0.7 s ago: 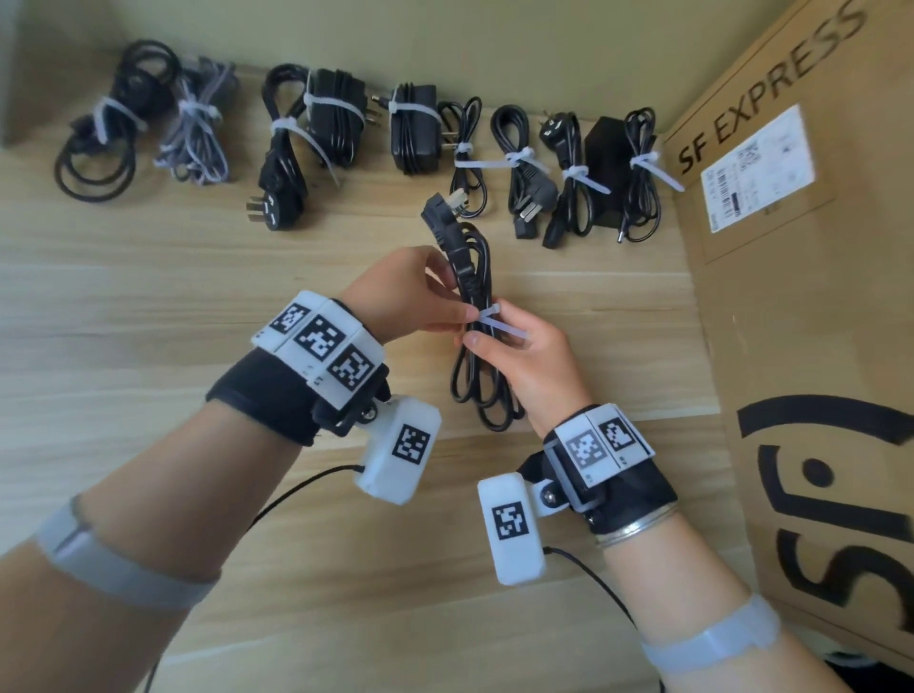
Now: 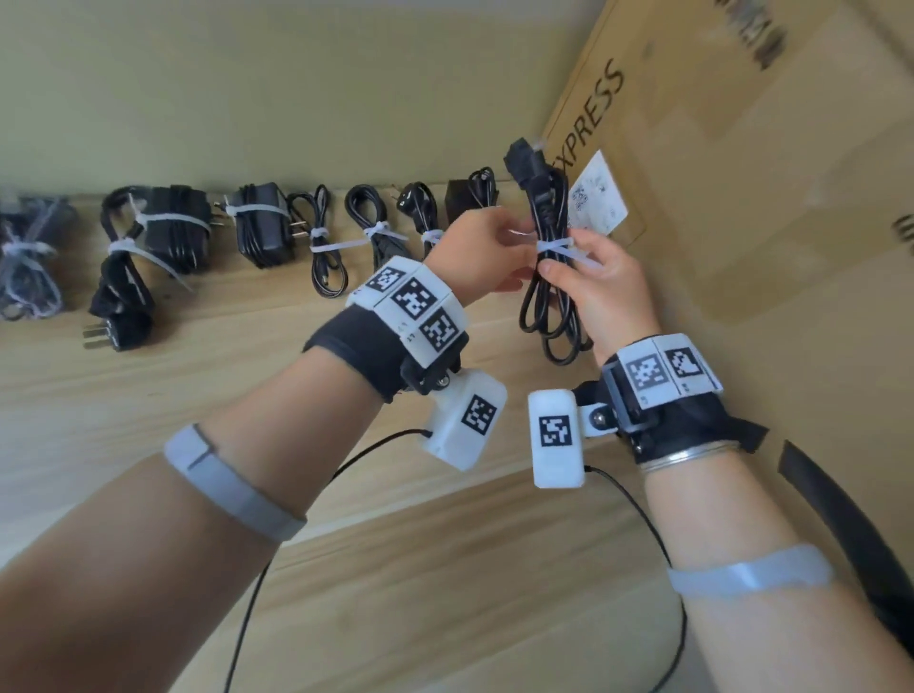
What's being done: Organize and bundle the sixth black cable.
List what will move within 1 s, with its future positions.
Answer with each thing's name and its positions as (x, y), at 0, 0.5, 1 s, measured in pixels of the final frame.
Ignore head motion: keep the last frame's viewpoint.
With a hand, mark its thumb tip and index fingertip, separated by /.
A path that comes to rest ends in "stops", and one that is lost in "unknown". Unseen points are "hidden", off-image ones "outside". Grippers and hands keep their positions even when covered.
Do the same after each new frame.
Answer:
bundled black power cable with white tie: (550, 251) (533, 255) (531, 257)
left hand: (528, 247)/(531, 235) (512, 276)/(538, 261) (492, 272)/(515, 258)
right hand: (540, 262)/(560, 225) (529, 258)/(536, 236) (529, 261)/(543, 232)

